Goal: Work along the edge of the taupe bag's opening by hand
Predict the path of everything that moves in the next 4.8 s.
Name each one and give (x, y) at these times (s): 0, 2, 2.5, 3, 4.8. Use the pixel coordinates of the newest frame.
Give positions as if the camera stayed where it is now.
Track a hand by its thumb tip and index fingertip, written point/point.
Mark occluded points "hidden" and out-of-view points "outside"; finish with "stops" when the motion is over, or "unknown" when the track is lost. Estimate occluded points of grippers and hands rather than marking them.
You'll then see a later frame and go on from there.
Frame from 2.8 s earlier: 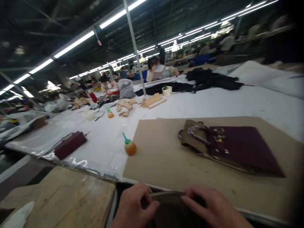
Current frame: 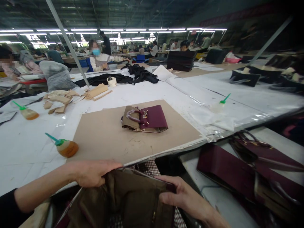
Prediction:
taupe-lined burgundy handbag: (126, 201) (125, 195) (124, 196) (129, 200) (136, 191)
left hand: (102, 184)/(125, 174) (135, 174)/(134, 180) (136, 176)/(136, 180) (130, 194)/(133, 197) (137, 178)/(134, 180)

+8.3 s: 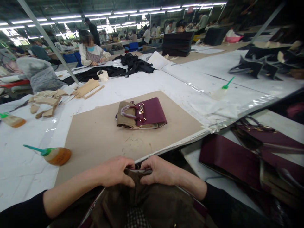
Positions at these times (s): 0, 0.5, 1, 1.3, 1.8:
taupe-lined burgundy handbag: (142, 204) (147, 204) (145, 203) (142, 200) (139, 198)
left hand: (133, 186)/(132, 175) (136, 173)/(135, 176) (136, 174)/(134, 175) (138, 176)/(136, 169) (133, 176)/(132, 180)
right hand: (144, 184)/(147, 180) (145, 182)/(144, 180) (142, 180)/(149, 185) (144, 178)/(148, 184) (138, 183)/(142, 181)

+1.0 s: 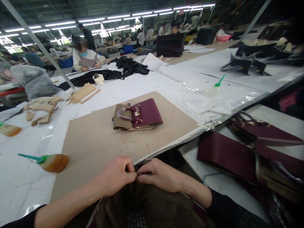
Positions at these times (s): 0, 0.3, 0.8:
taupe-lined burgundy handbag: (143, 205) (140, 202) (137, 200)
left hand: (133, 176)/(132, 177) (135, 178)/(134, 171) (130, 178)/(129, 182)
right hand: (139, 182)/(146, 187) (141, 180)/(145, 186) (135, 185)/(139, 183)

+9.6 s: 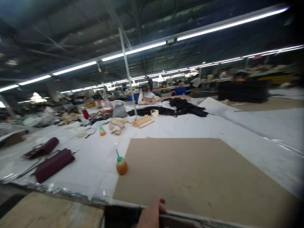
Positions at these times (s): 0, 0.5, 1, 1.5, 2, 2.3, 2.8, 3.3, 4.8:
taupe-lined burgundy handbag: (173, 223) (168, 225) (162, 227) (159, 223) (160, 224) (162, 224) (164, 227) (164, 227) outside

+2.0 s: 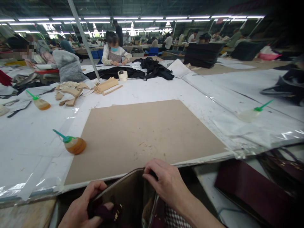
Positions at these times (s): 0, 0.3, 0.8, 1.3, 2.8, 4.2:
taupe-lined burgundy handbag: (129, 201) (129, 207) (133, 207) (132, 207) (139, 211) (135, 205)
left hand: (109, 202)/(107, 195) (104, 204)/(112, 187) (113, 194)/(114, 189) (115, 201)/(115, 199) (121, 195)/(125, 199) (134, 179)/(126, 189)
right hand: (146, 174)/(147, 176) (149, 174)/(147, 177) (155, 180)/(148, 178) (146, 177)/(146, 178) (142, 185)/(142, 185) (139, 176)/(137, 179)

